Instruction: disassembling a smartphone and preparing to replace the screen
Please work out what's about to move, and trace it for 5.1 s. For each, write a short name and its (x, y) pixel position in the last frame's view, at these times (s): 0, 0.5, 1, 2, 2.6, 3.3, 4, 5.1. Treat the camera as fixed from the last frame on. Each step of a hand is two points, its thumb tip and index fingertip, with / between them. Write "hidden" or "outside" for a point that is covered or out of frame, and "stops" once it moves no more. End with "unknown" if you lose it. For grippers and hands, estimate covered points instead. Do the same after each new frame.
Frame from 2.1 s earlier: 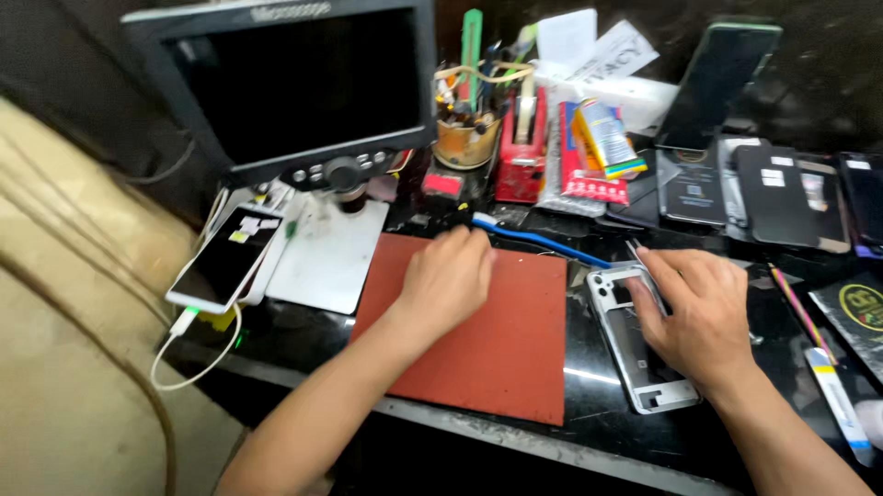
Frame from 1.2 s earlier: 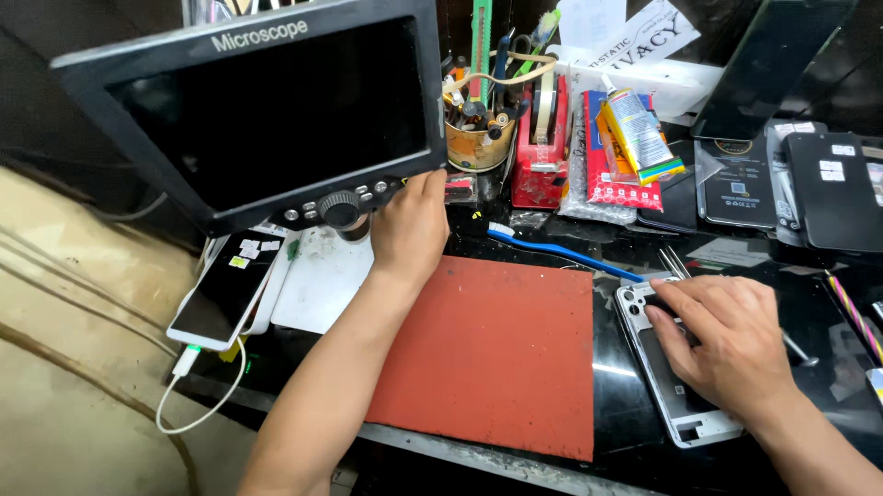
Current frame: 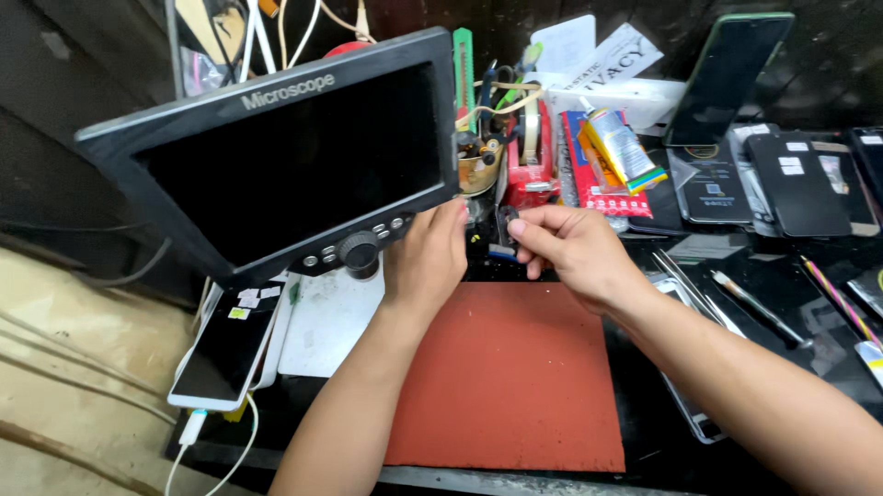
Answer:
tiny black phone component: (508, 225) (516, 222) (513, 220) (480, 207) (454, 204) hidden hidden hidden
left hand: (463, 213)/(457, 200) (507, 234)/(500, 215) (506, 234)/(507, 224) (455, 218)/(460, 227) (442, 215)/(449, 225) (489, 236)/(486, 244) (466, 266)/(452, 271) (463, 275)/(448, 275)
right hand: (516, 227)/(508, 222) (527, 230)/(516, 220) (515, 231)/(507, 219) (491, 217)/(483, 202) (468, 214)/(455, 205) (505, 236)/(496, 221) (484, 217)/(484, 216) (447, 222)/(451, 216)

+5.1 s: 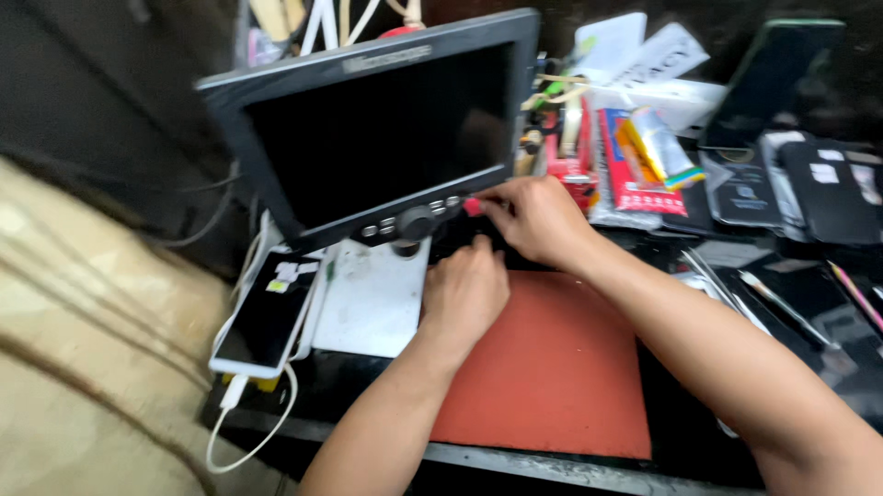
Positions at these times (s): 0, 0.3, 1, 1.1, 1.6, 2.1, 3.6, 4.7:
white tissue: hidden outside outside outside outside (668, 376) (504, 299) (525, 306)
black phone speaker module: hidden hidden (742, 370) (742, 370) (742, 370) (742, 370) (742, 370) (741, 351)
slim metal-handled tool: (786, 310) (786, 310) (786, 310) (786, 310) (786, 310) (786, 310) (767, 292) (760, 349)
left hand: (497, 262)/(482, 262) (547, 265)/(542, 256) (681, 286)/(678, 278) (690, 286)/(690, 279) (746, 358)/(746, 342) (621, 363)/(634, 317) (494, 301)/(483, 279) (525, 315)/(513, 276)
right hand: (486, 209)/(489, 204) (642, 306)/(635, 297) outside outside (860, 365)/(842, 352) (655, 334)/(627, 322) (790, 315)/(779, 294) (752, 393)/(751, 337)

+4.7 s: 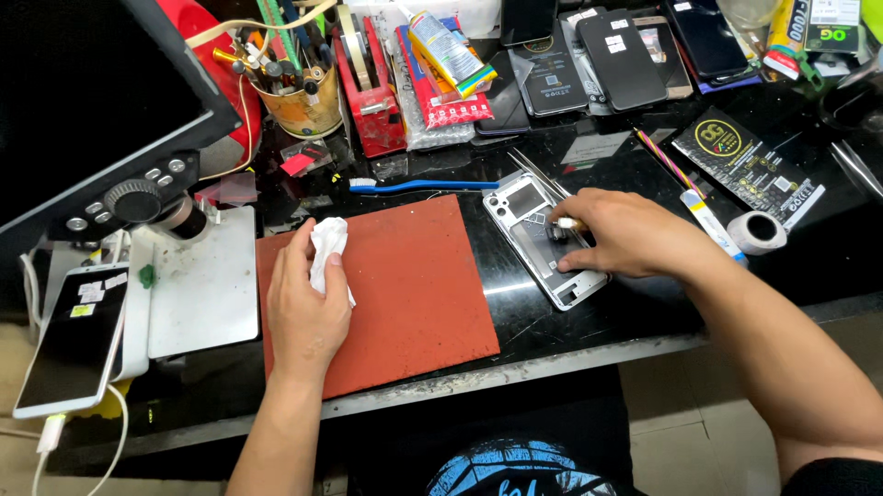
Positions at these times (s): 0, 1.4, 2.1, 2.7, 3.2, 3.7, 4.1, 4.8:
black phone speaker module: (557, 231) (436, 205) (399, 200) (417, 235) (428, 246) (434, 246) (427, 218) (425, 227)
slim metal-handled tool: (570, 225) (492, 195) (558, 188) (552, 191) (556, 196) (557, 198) (552, 197) (567, 188)
left hand: (334, 259)/(313, 224) (418, 224)/(410, 198) (393, 222)/(391, 207) (381, 237)/(386, 233) (393, 247)/(401, 250) (396, 246)/(405, 252) (407, 228)/(406, 225) (414, 229)/(416, 222)
right hand: (559, 267)/(558, 217) (454, 201)/(455, 195) (559, 203)/(550, 182) (551, 199)/(544, 179) (552, 203)/(544, 182) (548, 205)/(540, 185) (552, 205)/(545, 188) (572, 194)/(563, 176)

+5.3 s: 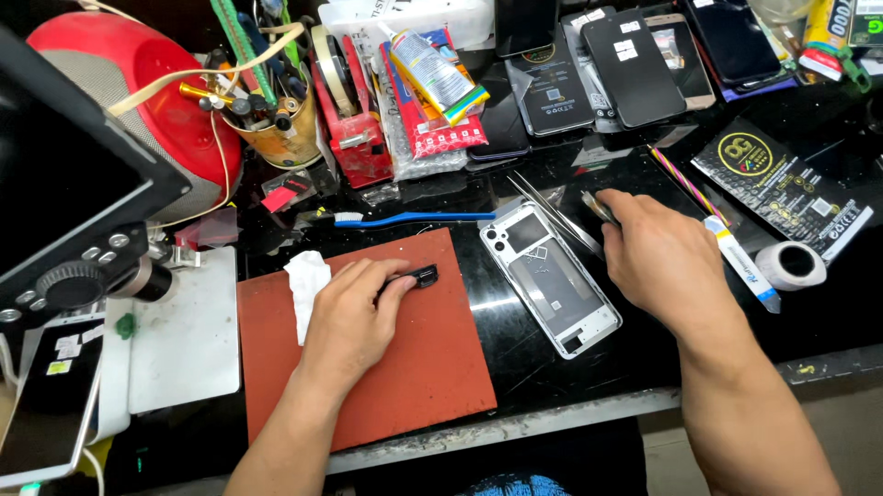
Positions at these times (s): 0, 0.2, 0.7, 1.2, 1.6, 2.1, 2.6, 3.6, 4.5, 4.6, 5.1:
white tissue: (306, 287) (306, 287) (306, 287) (313, 289) (318, 271) (292, 292) hidden hidden hidden hidden hidden
black phone speaker module: (417, 277) (419, 276) (438, 261) stops
slim metal-handled tool: (599, 208) (600, 208) (591, 206) (587, 206) (581, 209) (572, 275) hidden hidden hidden hidden hidden
left hand: (405, 280)/(409, 268) (408, 280)/(412, 269) (382, 278)/(374, 268) (274, 284)/(259, 271) (319, 288)/(292, 295) (244, 326)/(257, 319) unknown
right hand: (610, 230)/(606, 197) (609, 231)/(605, 198) (594, 229)/(597, 195) (584, 230)/(593, 201) (569, 234)/(576, 195) (413, 385)/(390, 359) unknown

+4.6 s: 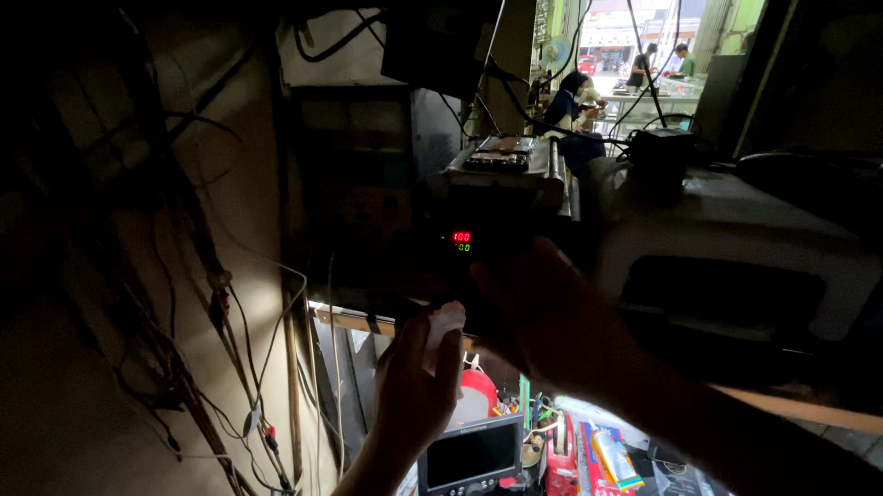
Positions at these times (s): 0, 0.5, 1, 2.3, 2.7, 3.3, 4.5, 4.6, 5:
white tissue: (444, 325) (428, 319) (430, 326) (437, 338) (440, 378) outside outside stops
opened smartphone without back cover: (499, 154) (487, 156) (488, 163) (493, 159) (519, 148) hidden outside outside outside
left hand: (451, 335)/(444, 328) (438, 330)/(433, 329) (439, 334)/(442, 319) (447, 347)/(449, 327) (446, 382)/(453, 369) outside outside outside outside
right hand: (484, 341)/(477, 266) (506, 189)/(508, 162) (496, 191)/(511, 170) (526, 163)/(547, 157) (559, 155)/(571, 145) unknown

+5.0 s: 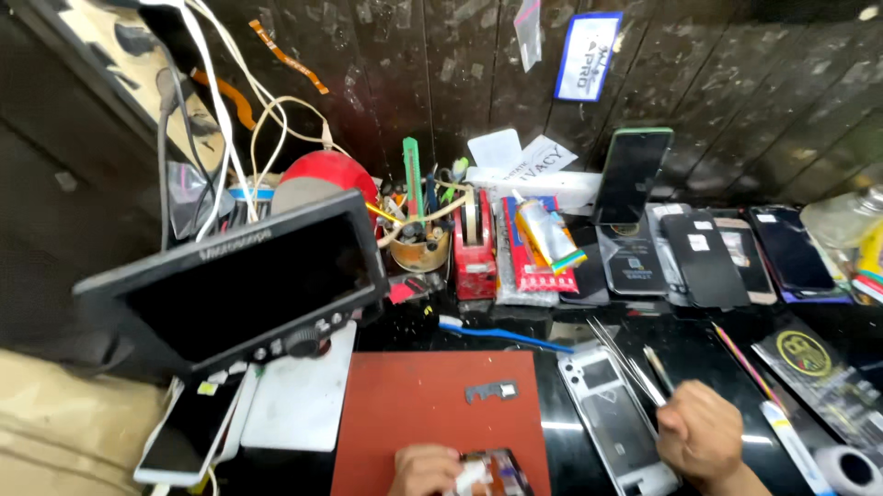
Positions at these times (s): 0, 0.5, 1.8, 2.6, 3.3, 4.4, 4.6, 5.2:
white tissue: (472, 477) (468, 476) (429, 453) (419, 446) (427, 432) (433, 412) (431, 405) (432, 400)
opened smartphone without back cover: (494, 474) (489, 459) (447, 438) (424, 434) (442, 413) (457, 402) (455, 396) (457, 389)
flat pry tool with blue and yellow bands: (792, 444) (792, 444) (792, 444) (792, 444) (767, 409) (570, 454) (568, 437) (500, 339)
left hand: (462, 480)/(454, 478) (450, 476)/(445, 453) (419, 454)/(411, 438) (421, 448)/(403, 423) (414, 436)/(404, 406) (425, 413)/(418, 395) (423, 407)/(420, 391) (425, 402)/(424, 383)
right hand: (668, 420)/(668, 429) (674, 426)/(660, 423) (534, 266)/(531, 262) (714, 418)/(711, 410) (767, 421)/(763, 398) (557, 461)/(550, 442) (572, 457)/(551, 437) (504, 353)/(498, 347)

